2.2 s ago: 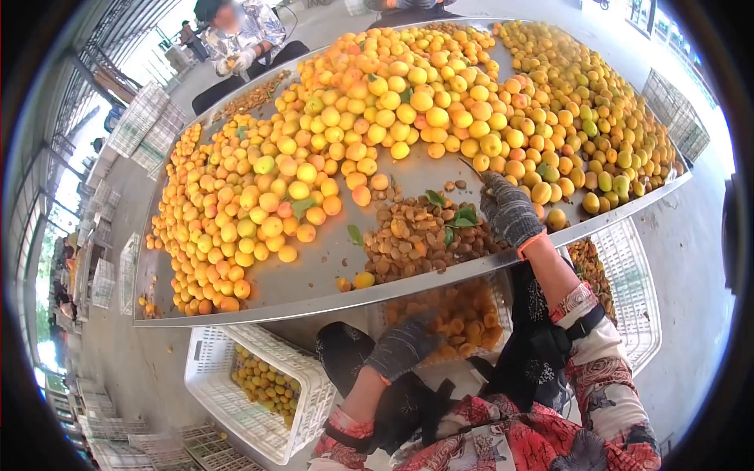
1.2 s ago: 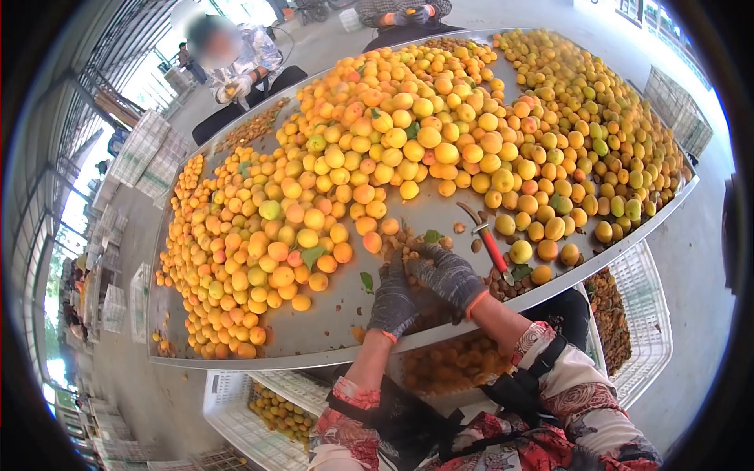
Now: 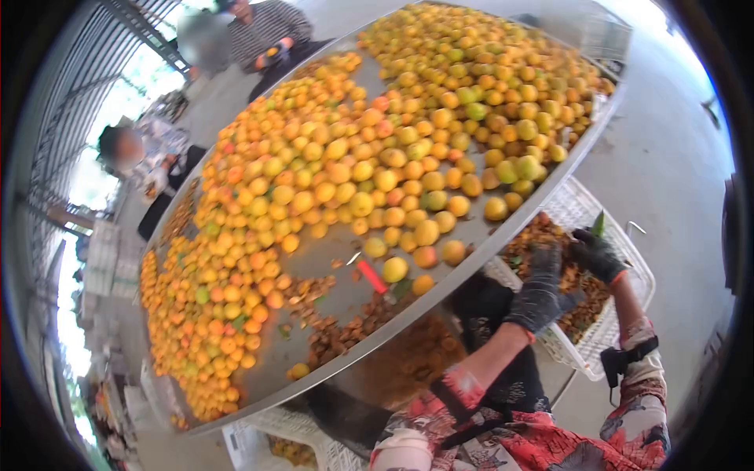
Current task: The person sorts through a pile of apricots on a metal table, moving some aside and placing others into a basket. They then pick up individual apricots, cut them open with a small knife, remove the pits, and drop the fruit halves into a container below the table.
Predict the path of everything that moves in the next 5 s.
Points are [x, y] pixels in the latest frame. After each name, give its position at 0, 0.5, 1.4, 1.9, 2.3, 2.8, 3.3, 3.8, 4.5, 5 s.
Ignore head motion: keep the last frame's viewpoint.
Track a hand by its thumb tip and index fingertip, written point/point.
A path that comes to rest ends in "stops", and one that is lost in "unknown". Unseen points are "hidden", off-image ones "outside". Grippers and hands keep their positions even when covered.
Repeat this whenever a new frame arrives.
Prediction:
handful of brown apricot pits: [348, 329] [348, 329] [305, 325] [310, 330] [297, 314] [470, 270] hidden hidden hidden hidden
handful of brown apricot pits: hidden hidden hidden hidden hidden [362, 320] [362, 320] [362, 320] [349, 319] [302, 297]
left hand: [576, 295]/[552, 241] [325, 318]/[306, 299] [309, 348]/[286, 328] [331, 338]/[309, 318] [320, 317]/[300, 299] [510, 286]/[467, 246] [480, 309]/[457, 277] [327, 336]/[316, 330] [336, 341]/[328, 323] [301, 320]/[280, 303]
right hand: [574, 247]/[573, 239] [382, 302]/[373, 285] [289, 292]/[284, 276] [311, 334]/[311, 318] [299, 306]/[301, 299] [477, 263]/[472, 248] [508, 259]/[501, 248] [363, 289]/[355, 268] [348, 336]/[339, 321] [309, 306]/[291, 289]

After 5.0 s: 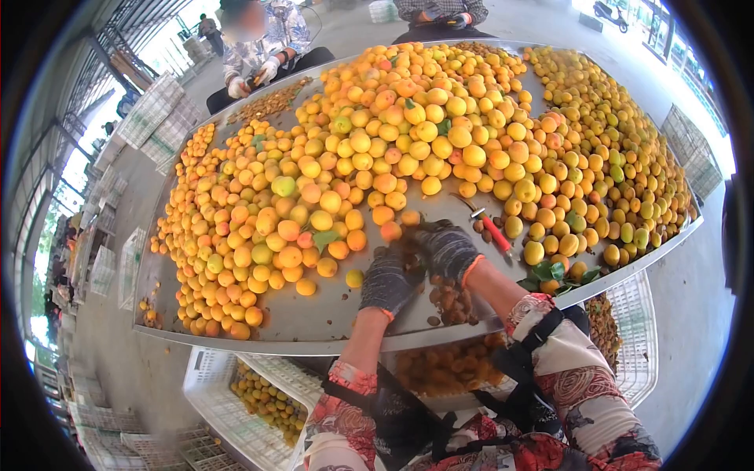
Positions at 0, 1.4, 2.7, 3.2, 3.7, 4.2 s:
handful of brown apricot pits: [412, 250] [437, 260] hidden hidden hidden hidden
small handful of pit scraps: hidden hidden [462, 308] [462, 308] [463, 308] [435, 286]
left hand: [424, 273]/[401, 243] [450, 270]/[432, 254] [606, 319]/[609, 288] [433, 317]/[415, 300] [464, 312]/[452, 302] [445, 290]/[431, 275]
right hand: [427, 262]/[415, 235] [440, 259]/[436, 252] [628, 297]/[627, 283] [432, 278]/[419, 264] [470, 311]/[457, 306] [429, 300]/[426, 293]

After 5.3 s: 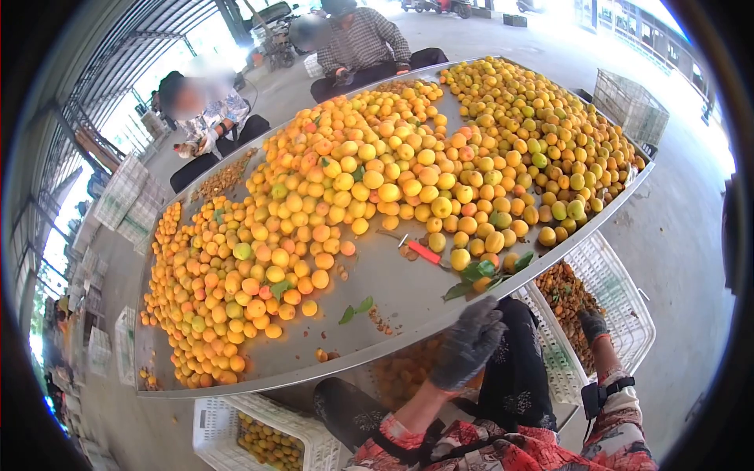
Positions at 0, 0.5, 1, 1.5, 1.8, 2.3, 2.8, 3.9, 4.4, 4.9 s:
red-handled curved knife: [419, 250] [419, 250] [407, 244] [425, 241] [411, 252] [418, 254] [420, 246] [420, 259] [443, 248] [425, 283]
orange apricot: hidden hidden hidden hidden hidden hidden [380, 326] [380, 326] [384, 322] [340, 331]
bunch of orange apricots: hidden [218, 356] [218, 356] [224, 354] [271, 333] [350, 299] [354, 305] stops
left hand: [500, 330]/[496, 305] [329, 336]/[320, 324] [234, 342]/[210, 346] [232, 348]/[204, 356] [265, 329]/[238, 327] [326, 295]/[296, 282] [291, 341]/[282, 344] [294, 322]/[286, 317] [391, 331]/[377, 312] [339, 340]/[325, 315]
right hand: [581, 312]/[584, 312] [450, 259]/[444, 244] [417, 257]/[406, 239] [426, 245]/[427, 242] [412, 260]/[411, 247] [418, 259]/[419, 255] [425, 264]/[422, 251] [421, 273]/[423, 264] [440, 257]/[439, 238] [419, 304]/[421, 283]

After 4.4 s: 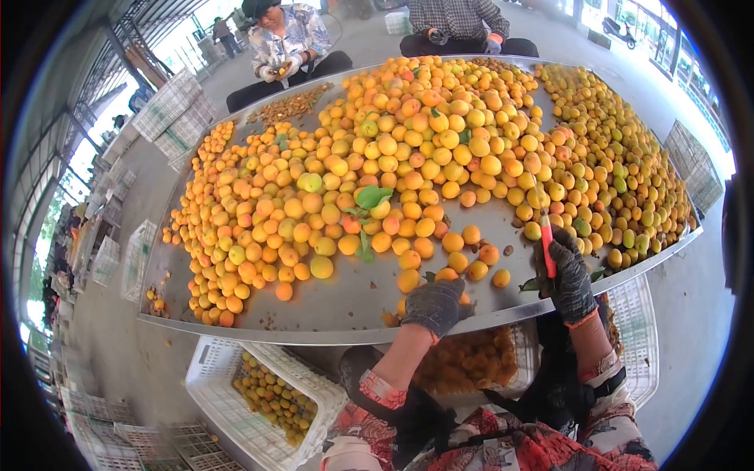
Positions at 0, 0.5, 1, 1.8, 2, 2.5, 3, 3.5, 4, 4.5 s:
red-handled curved knife: [547, 238] [525, 270] [505, 302] [476, 317] [470, 308] [464, 317] [469, 310] [495, 331] [484, 319] [526, 321]
orange apricot: [461, 298] [435, 299] [444, 307] [446, 311] [460, 316] [442, 302] [451, 304] [419, 306] [465, 331] [424, 334]
left hand: [471, 309]/[458, 285] [444, 310]/[425, 277] [437, 316]/[442, 289] [452, 322]/[452, 301] [462, 328]/[462, 307] [438, 312]/[455, 289] [445, 313]/[448, 299] [414, 301]/[428, 297] [441, 326]/[456, 318] [405, 335]/[433, 320]
right hand: [555, 247]/[551, 227] [525, 289]/[524, 268] [512, 321]/[507, 295] [482, 356]/[483, 331] [479, 355]/[478, 330] [469, 358]/[468, 331] [480, 350]/[475, 317] [492, 356]/[484, 336] [463, 357]/[470, 309] [512, 346]/[496, 325]

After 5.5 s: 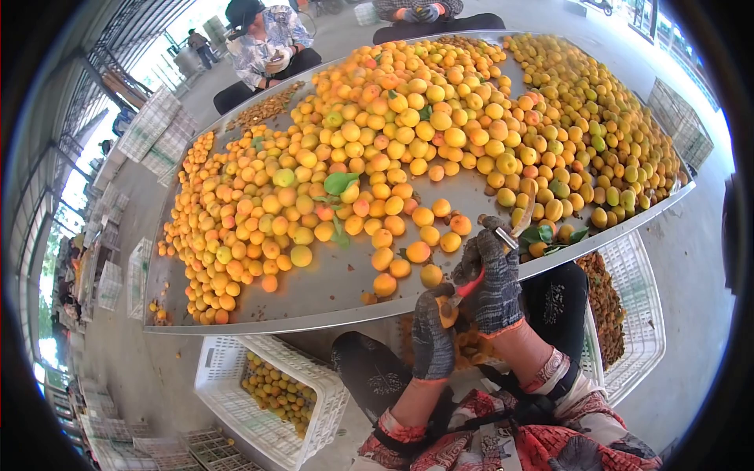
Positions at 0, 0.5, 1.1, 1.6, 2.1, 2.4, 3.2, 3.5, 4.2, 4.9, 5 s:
red-handled curved knife: [504, 238] [480, 189] [477, 197] [453, 235] [448, 249] [420, 280] [423, 287] [423, 289] [427, 279] [419, 273] [420, 275]
orange apricot: [447, 311] [434, 283] [418, 250] hidden hidden hidden hidden hidden hidden hidden hidden
yellow-orange apricot: [450, 241] [450, 241] [450, 241] [448, 237] [399, 271] [401, 276] [406, 287] [405, 292] [413, 282] [405, 274] [410, 274]
left hand: [449, 318]/[434, 291] [440, 251]/[438, 238] [397, 235]/[414, 234] [426, 290]/[423, 273] [394, 280]/[407, 264] [412, 286]/[412, 268] [406, 298]/[405, 278] [406, 303]/[408, 285] [409, 288]/[414, 277] [397, 281]/[399, 266] [398, 281]/[404, 268]
right hand: [485, 237]/[486, 227] [461, 197]/[459, 185] [464, 207]/[465, 192] [456, 242]/[446, 221] [450, 286]/[447, 243] [432, 317]/[429, 287] [445, 330]/[428, 311] [450, 327]/[430, 309] [462, 306]/[440, 295] [443, 316]/[425, 300] [441, 318]/[425, 298]

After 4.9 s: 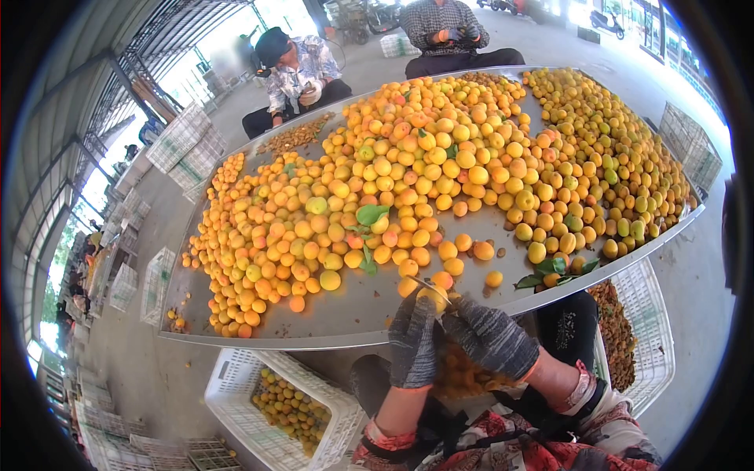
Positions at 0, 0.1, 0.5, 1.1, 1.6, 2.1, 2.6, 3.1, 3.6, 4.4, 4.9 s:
red-handled curved knife: [444, 298] [445, 299] [448, 299] [436, 296] [462, 305] [496, 302] [497, 314] [486, 321] [498, 310] [494, 269] hidden
yellow-orange apricot: [432, 298] [436, 299] [438, 298] [437, 300] [451, 317] [450, 319] [470, 325] [466, 329] [474, 317] [479, 347] hidden
left hand: [425, 304]/[426, 291] [425, 305]/[430, 294] [430, 302]/[429, 289] [434, 303]/[435, 297] [443, 324]/[447, 313] [417, 315]/[431, 300] [456, 342]/[453, 320] [468, 334]/[468, 319] [469, 331]/[471, 318] [470, 354]/[468, 340] [447, 335]/[447, 322]
right hand: [464, 337]/[449, 322] [462, 338]/[449, 320] [468, 334]/[457, 318] [453, 327]/[443, 321] [451, 341]/[448, 298] [465, 332]/[472, 301] [477, 342]/[473, 313] [476, 344]/[470, 318] [481, 325]/[476, 311] [477, 286]/[478, 278] [453, 301]/[457, 288]

